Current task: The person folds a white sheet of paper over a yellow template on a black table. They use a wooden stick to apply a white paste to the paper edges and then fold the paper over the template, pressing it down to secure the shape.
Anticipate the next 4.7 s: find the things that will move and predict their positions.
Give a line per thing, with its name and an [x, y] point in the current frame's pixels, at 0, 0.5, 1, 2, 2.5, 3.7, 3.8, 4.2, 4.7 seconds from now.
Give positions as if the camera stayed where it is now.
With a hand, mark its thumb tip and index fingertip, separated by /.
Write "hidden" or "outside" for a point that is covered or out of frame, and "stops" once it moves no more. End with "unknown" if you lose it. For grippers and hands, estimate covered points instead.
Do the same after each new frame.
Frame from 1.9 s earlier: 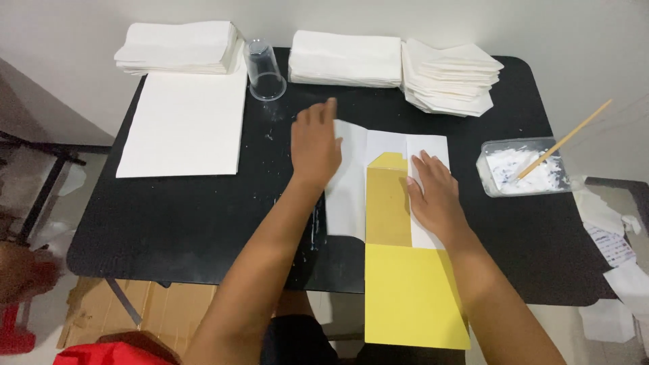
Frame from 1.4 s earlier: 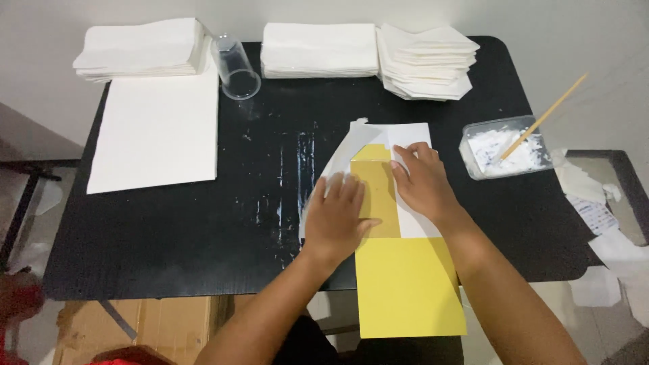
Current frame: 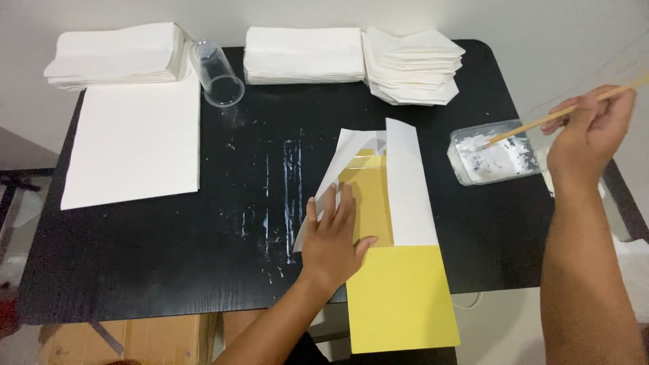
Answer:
wooden glue stick: [563, 113] [562, 127] [550, 108] [382, 141] [335, 171] [328, 167] [326, 166] [326, 158] [327, 152]
left hand: [375, 237]/[353, 192] [377, 239]/[352, 194] [355, 223]/[330, 183] [392, 262]/[366, 217] [391, 257]/[367, 215] [392, 258]/[369, 212] [391, 258]/[369, 217] stops
right hand: [584, 96]/[581, 101] [608, 109]/[586, 116] [582, 119]/[587, 122] [383, 124]/[396, 119] [324, 170]/[327, 162] [321, 159]/[324, 152] [318, 158]/[322, 152] [318, 153]/[324, 144] [321, 144]/[326, 136]

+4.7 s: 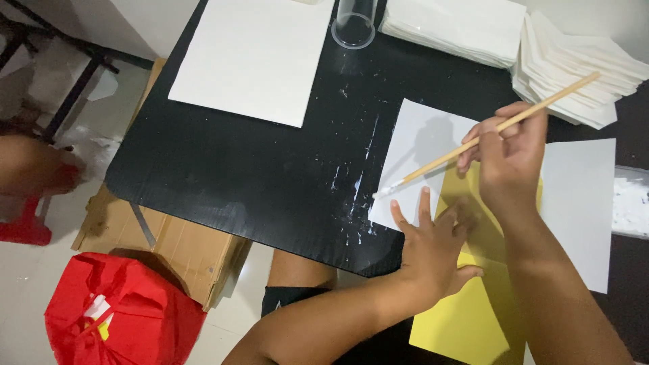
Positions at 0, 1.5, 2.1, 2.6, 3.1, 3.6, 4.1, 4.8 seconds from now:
wooden glue stick: [487, 135] [490, 118] [486, 110] [503, 96] [485, 97] [503, 75] [507, 66] [549, 48]
right hand: [486, 124]/[499, 117] [491, 106]/[506, 101] [484, 104]/[490, 95] [496, 91]/[502, 86] [488, 85]/[493, 82] [501, 67]/[511, 64] [504, 57]/[515, 57] [553, 39]/[575, 35]

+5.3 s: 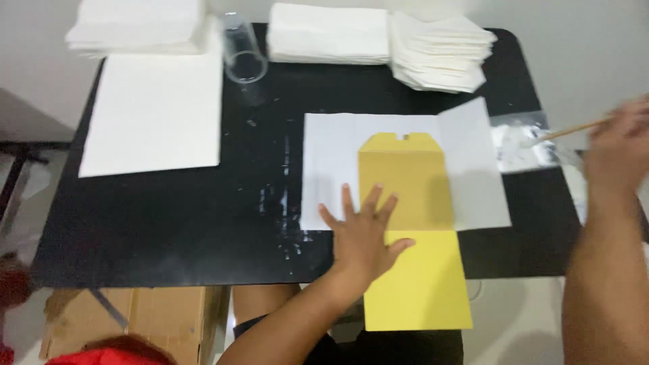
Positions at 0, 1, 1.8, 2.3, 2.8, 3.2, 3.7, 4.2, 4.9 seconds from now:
wooden glue stick: [598, 123] [480, 74] [344, 72] [345, 69] [348, 64] [355, 57] [349, 67] [350, 54] [357, 42]
right hand: [619, 116]/[617, 115] [511, 37]/[518, 26] [333, 74]/[338, 68] [335, 71]/[340, 67] [339, 63]/[340, 58] [350, 55]/[348, 48] [342, 65]/[341, 59] [342, 53]/[343, 49] [350, 44]/[351, 37]

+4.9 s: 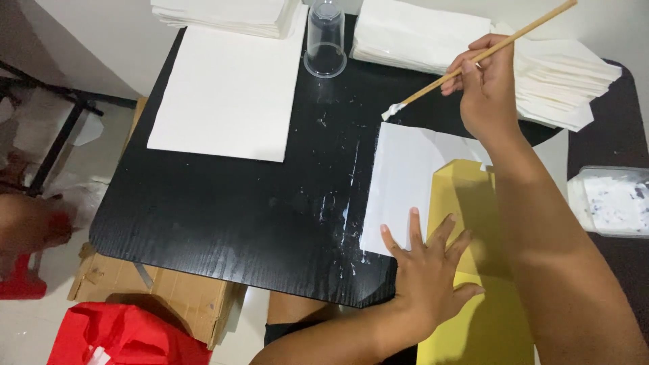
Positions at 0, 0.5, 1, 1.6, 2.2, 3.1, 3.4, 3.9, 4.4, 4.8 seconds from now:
white paper sheet: [472, 203] [474, 205] [490, 214] [489, 216] [466, 209] [454, 203] [453, 202] [457, 204] [459, 203] [457, 212]
wooden glue stick: [480, 58] [518, 52] outside outside stops
left hand: [485, 290]/[466, 231] [485, 291]/[468, 234] [489, 296]/[473, 237] [495, 298]/[478, 239] [497, 298]/[478, 239] [439, 146]/[432, 129] [418, 143]/[423, 128] [429, 148]/[429, 119] [424, 175]/[397, 129] [421, 198]/[387, 156]
right hand: [470, 59]/[474, 52] [506, 53]/[518, 46] outside [630, 202]/[621, 194] [496, 189]/[500, 164] [489, 193]/[504, 164] [489, 193]/[503, 166] [490, 197]/[504, 168] stops

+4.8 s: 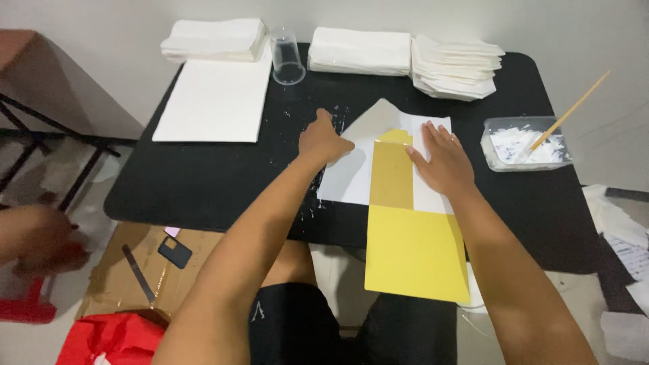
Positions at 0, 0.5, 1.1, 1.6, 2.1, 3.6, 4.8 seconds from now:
white paper sheet: [387, 158] [393, 157] [404, 160] [410, 158] [412, 158] stops
left hand: [354, 146]/[328, 121] [367, 135]/[334, 119] [364, 201]/[331, 159] [388, 189]/[382, 151] [399, 201]/[411, 173] [423, 151]/[418, 131] [430, 232]/[427, 199]
right hand: [407, 144]/[422, 127] [408, 143]/[423, 126] [420, 142]/[424, 126] [430, 142]/[433, 123] stops

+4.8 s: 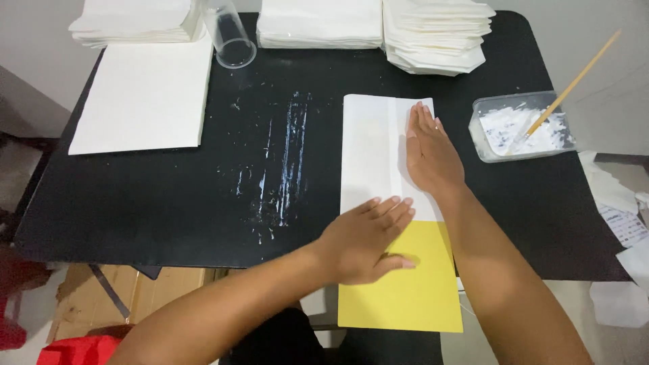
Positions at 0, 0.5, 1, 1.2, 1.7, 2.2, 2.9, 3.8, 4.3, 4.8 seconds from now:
white paper sheet: [390, 156] [392, 157] [393, 157] [391, 157] [379, 160] [372, 169] stops
yellow cardboard template: [398, 227] [398, 227] [398, 227] [398, 227] [383, 229] [377, 240] stops
left hand: [412, 260]/[409, 212] [404, 126]/[397, 102] [409, 238]/[408, 190] [405, 320]/[407, 250] [372, 348]/[387, 285] [366, 264]/[370, 221] [382, 180]/[381, 148] [359, 161]/[354, 132] [340, 145]/[334, 128] [343, 143]/[337, 129]
right hand: [411, 134]/[413, 111] [412, 127]/[414, 110] [410, 126]/[414, 111] [408, 128]/[414, 109] [399, 133]/[403, 110] [366, 161]/[381, 126] [380, 145]/[385, 121] [383, 152]/[385, 128] [399, 139]/[407, 132] [399, 140]/[402, 133]

